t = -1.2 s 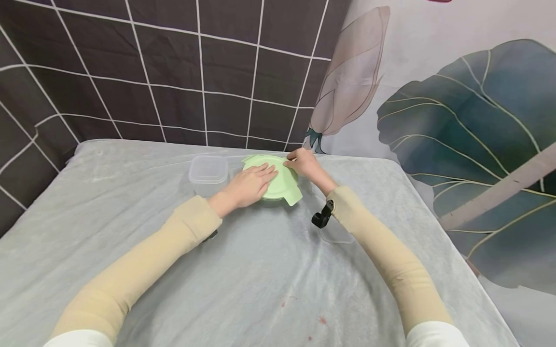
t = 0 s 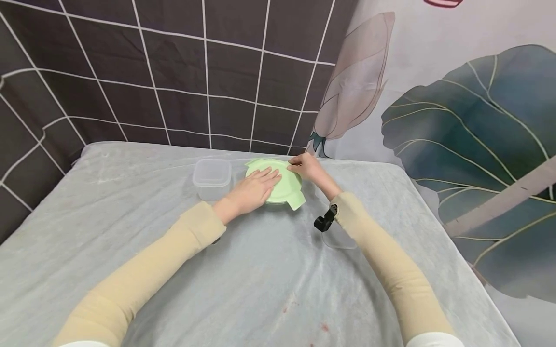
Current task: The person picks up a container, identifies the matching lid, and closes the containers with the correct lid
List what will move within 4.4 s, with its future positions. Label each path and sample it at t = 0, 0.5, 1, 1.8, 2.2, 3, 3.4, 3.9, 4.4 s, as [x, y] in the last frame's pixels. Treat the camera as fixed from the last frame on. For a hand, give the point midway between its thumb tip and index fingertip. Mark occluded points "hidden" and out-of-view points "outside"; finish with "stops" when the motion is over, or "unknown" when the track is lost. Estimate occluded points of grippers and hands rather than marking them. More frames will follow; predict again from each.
right hand: [291, 164] [291, 165] [291, 165] [292, 165] [291, 165] [291, 164] [291, 164] [293, 167] [293, 176]

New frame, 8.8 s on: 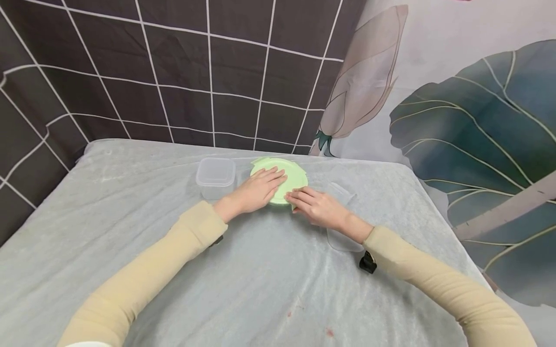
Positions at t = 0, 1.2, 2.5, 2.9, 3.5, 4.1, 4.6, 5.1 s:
right hand: [293, 204] [293, 203] [292, 204] [293, 204] [293, 201] [294, 192] stops

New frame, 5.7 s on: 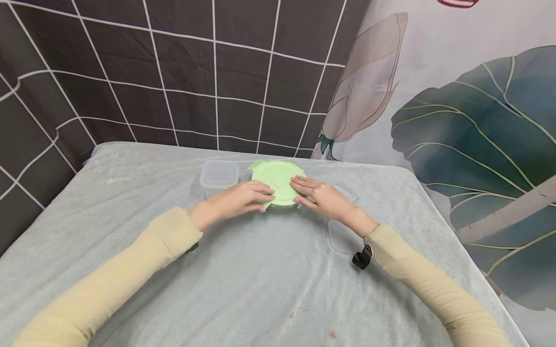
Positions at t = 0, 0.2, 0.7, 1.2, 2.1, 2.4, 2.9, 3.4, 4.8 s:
left hand: [272, 206] [271, 206] [271, 207] [271, 208] [269, 209] [270, 208] [270, 207] [271, 205] [270, 167]

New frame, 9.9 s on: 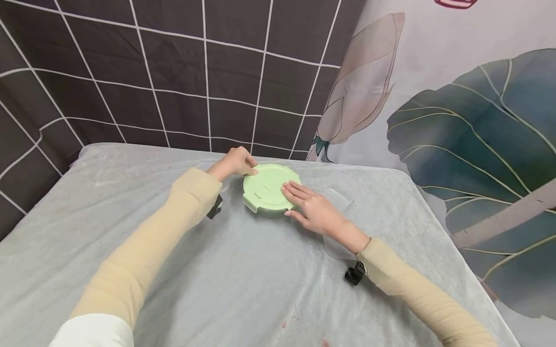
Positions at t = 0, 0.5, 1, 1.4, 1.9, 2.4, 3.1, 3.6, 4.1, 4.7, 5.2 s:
left hand: [260, 169] [260, 166] [275, 178] [290, 188] [306, 198] [326, 205] [336, 202] [337, 196] stops
right hand: [287, 201] [285, 201] [287, 202] [296, 205] [312, 214] [331, 221] [347, 228] [350, 228] [349, 230] stops

